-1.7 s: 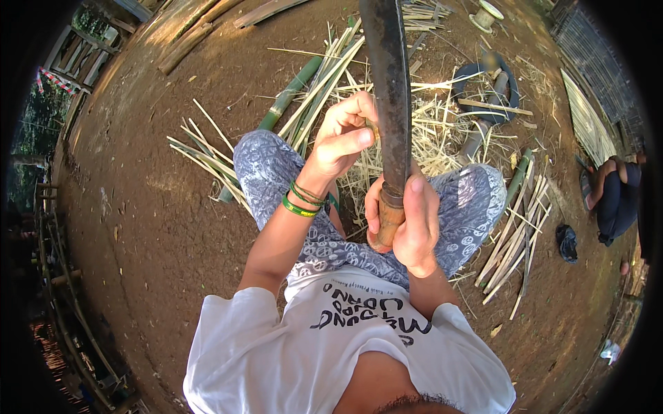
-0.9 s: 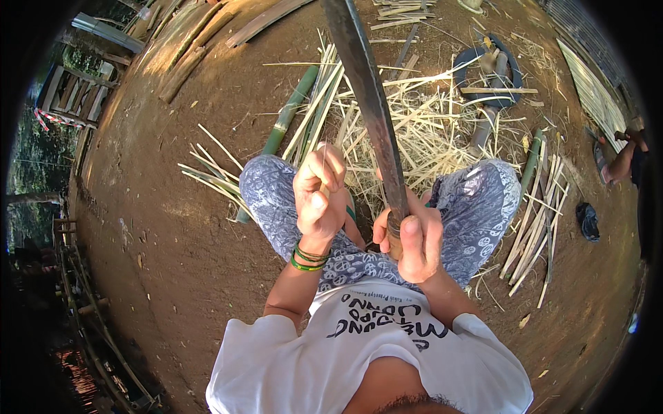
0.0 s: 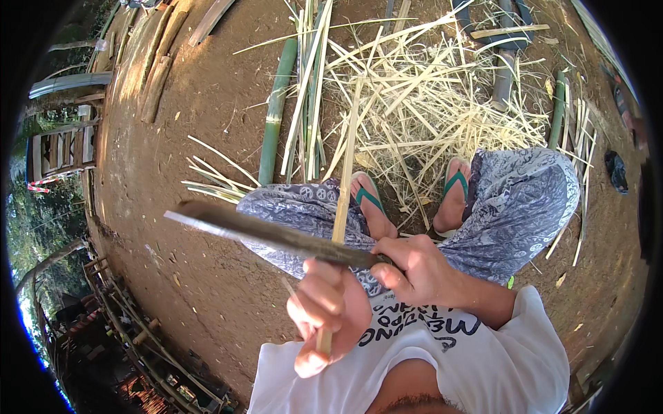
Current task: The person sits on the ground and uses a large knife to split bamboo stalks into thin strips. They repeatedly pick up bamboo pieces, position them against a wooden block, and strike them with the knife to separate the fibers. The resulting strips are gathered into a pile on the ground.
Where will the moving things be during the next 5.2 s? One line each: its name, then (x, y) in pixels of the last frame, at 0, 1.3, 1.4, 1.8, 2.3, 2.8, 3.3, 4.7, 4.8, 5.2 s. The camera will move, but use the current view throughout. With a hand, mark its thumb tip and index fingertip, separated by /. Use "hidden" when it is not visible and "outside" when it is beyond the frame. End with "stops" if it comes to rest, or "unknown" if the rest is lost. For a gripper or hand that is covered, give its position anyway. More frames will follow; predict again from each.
large knife with wooden handle: (290, 241) (324, 207) (315, 203) (407, 154) (334, 180) (330, 183) (387, 130) (381, 111) (375, 105) (406, 115)
long bamboo strip with green skin: (341, 212) (428, 227) (438, 233) (464, 219) (436, 191) (430, 180) (417, 176) (364, 127) (400, 115) (432, 102)
left hand: (316, 362)/(329, 330) (255, 374)/(316, 361) (274, 384)/(335, 365) (356, 384)/(392, 359) (288, 337)/(346, 328) (298, 322)/(349, 312) (294, 311)/(342, 307) (29, 222)/(111, 248) unknown
right hand: (372, 270)/(377, 261) (400, 269)/(398, 235) (400, 268)/(407, 252) (434, 217)/(432, 219) (411, 239)/(413, 235) (418, 227)/(415, 231) (422, 183)/(422, 196) (391, 129)/(394, 153) (391, 127)/(396, 152) (418, 138)/(419, 161)

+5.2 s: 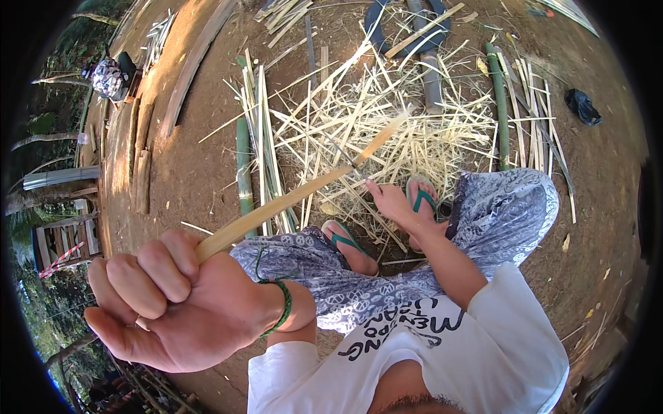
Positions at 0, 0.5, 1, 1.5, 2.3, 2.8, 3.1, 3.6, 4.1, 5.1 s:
large knife with wooden handle: (350, 162) (357, 161) (338, 166) (311, 170) (350, 163) (355, 163) (356, 163) (367, 173) (369, 173) (373, 175)
long bamboo strip with green skin: (278, 205) (275, 204) (249, 212) (249, 227) (256, 223) (250, 233) (250, 238) (250, 243) (248, 243) (188, 266)
left hand: (94, 323)/(139, 325) (88, 313)/(137, 315) (85, 283)/(134, 299) (91, 295)/(138, 310) (93, 308)/(137, 319) (92, 294)/(142, 312) (96, 293)/(145, 310) (94, 280)/(140, 299) (97, 277)/(136, 297) unknown
right hand: (367, 181)/(377, 200) (370, 177)/(380, 193) (356, 182)/(366, 199) (341, 189)/(352, 199) (367, 181)/(375, 198) (371, 180)/(379, 194) (371, 180)/(380, 199) (377, 187)/(388, 201) (381, 178)/(382, 201) (379, 182)/(385, 203)

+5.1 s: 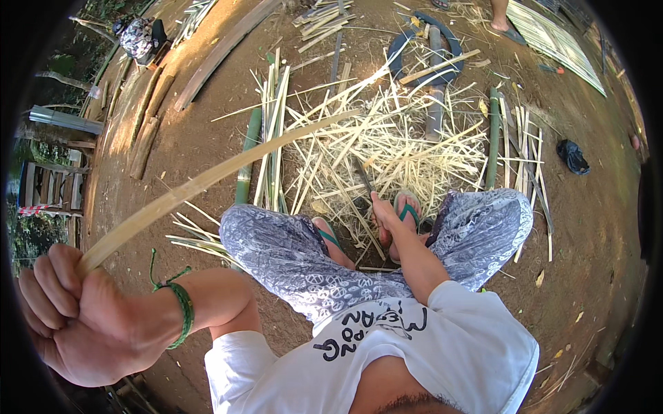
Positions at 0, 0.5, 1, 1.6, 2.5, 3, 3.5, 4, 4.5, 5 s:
large knife with wooden handle: (366, 183) (345, 123) (338, 86) (323, 124) (314, 179) (256, 233) (242, 263) (242, 285) (255, 239) (306, 190)
long bamboo strip with green skin: (212, 176) (248, 149) (320, 86) (244, 69) (238, 206) (297, 249) (312, 240) (316, 248) (339, 233) (393, 217)
right hand: (371, 190)/(372, 210) (338, 156)/(338, 174) (323, 121)/(320, 123) (339, 184)/(336, 177) (334, 238)/(329, 229) (343, 293)/(325, 273) (339, 296)/(326, 269) (336, 319)/(329, 304) (352, 281)/(341, 256) (385, 266)/(381, 247)

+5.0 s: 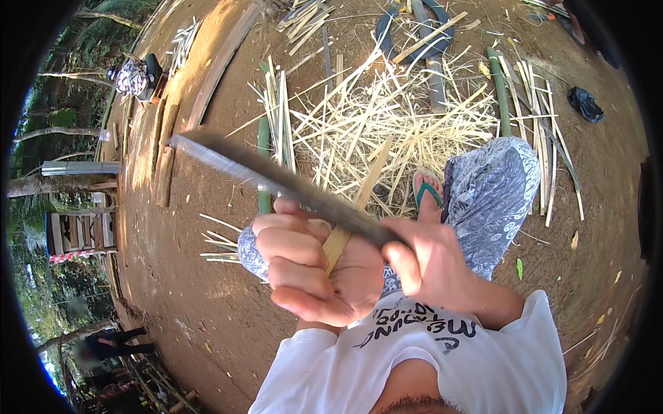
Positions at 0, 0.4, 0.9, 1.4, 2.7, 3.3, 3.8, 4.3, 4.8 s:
large knife with wooden handle: (295, 188) (307, 163) (364, 154) (300, 199) (358, 162) (369, 165) (355, 162) (368, 153) (385, 161)
long bamboo strip with green skin: (360, 202) (369, 184) (363, 200) (350, 196) (319, 195) (306, 177) (300, 170) (302, 165) (269, 170)
left hand: (284, 292)/(328, 274) (291, 272)/(333, 258) (299, 279)/(336, 264) (267, 280)/(310, 274) (213, 305)/(263, 296) (170, 292)/(215, 287) (169, 283)/(208, 282) (167, 275)/(207, 274) (168, 266)/(209, 264)
right hand: (380, 249)/(380, 231) (388, 235)/(385, 225) (410, 194)/(412, 205) (382, 245)/(375, 241) (385, 185)/(391, 200) (380, 177)/(384, 195) (378, 175)/(381, 197) (384, 170)/(388, 191) (394, 173)/(402, 192)

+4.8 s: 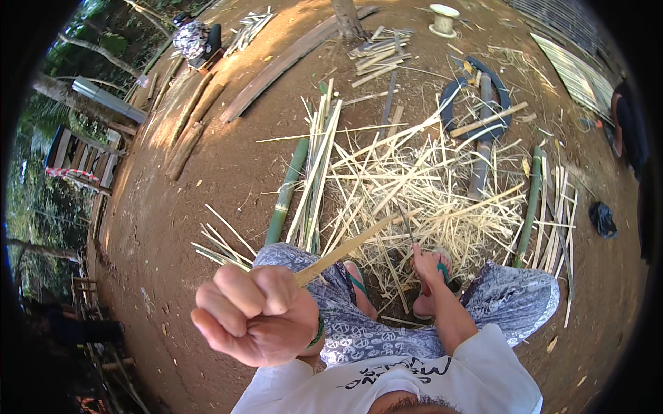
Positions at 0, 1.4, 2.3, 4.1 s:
large knife with wooden handle: (408, 230) (409, 218) (390, 224) (415, 229)
long bamboo strip with green skin: (344, 249) (353, 224) (385, 266) (403, 272)
left hand: (186, 319)/(239, 331) (335, 224)/(356, 213) (390, 278)/(398, 265) (407, 278)/(413, 269)
right hand: (413, 244)/(413, 264) (451, 331)/(404, 278) (446, 321)/(403, 271) (461, 321)/(412, 287)

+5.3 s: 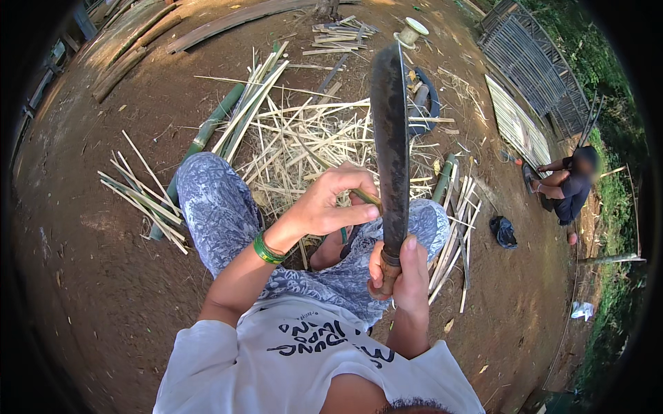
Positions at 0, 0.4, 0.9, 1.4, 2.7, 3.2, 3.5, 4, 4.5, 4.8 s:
large knife with wooden handle: (394, 171) (392, 181) (388, 147) (386, 136) (427, 124) (393, 116) (363, 105) (371, 96) (461, 72) (409, 47)
long bamboo strip with green skin: (350, 188) (343, 191) (342, 175) (336, 165) (370, 136) (227, 55) (222, 61) (229, 80) (384, 68) (423, 37)
left hand: (376, 215)/(370, 207) (374, 228)/(372, 220) (366, 201)/(365, 194) (368, 183)/(365, 181) (381, 143)/(375, 134) (138, 25)/(156, 20) (90, 66)/(108, 47) (84, 117)/(102, 97) (189, 97)/(186, 99) outside
right hand: (414, 234)/(368, 238) (413, 246)/(373, 257) (407, 224)/(358, 235) (404, 206)/(359, 205) (443, 172)/(397, 156) (359, 155)/(353, 135) (333, 130)/(326, 120) (357, 90)/(347, 97) (425, 61)/(422, 58) (366, 86)/(362, 81)

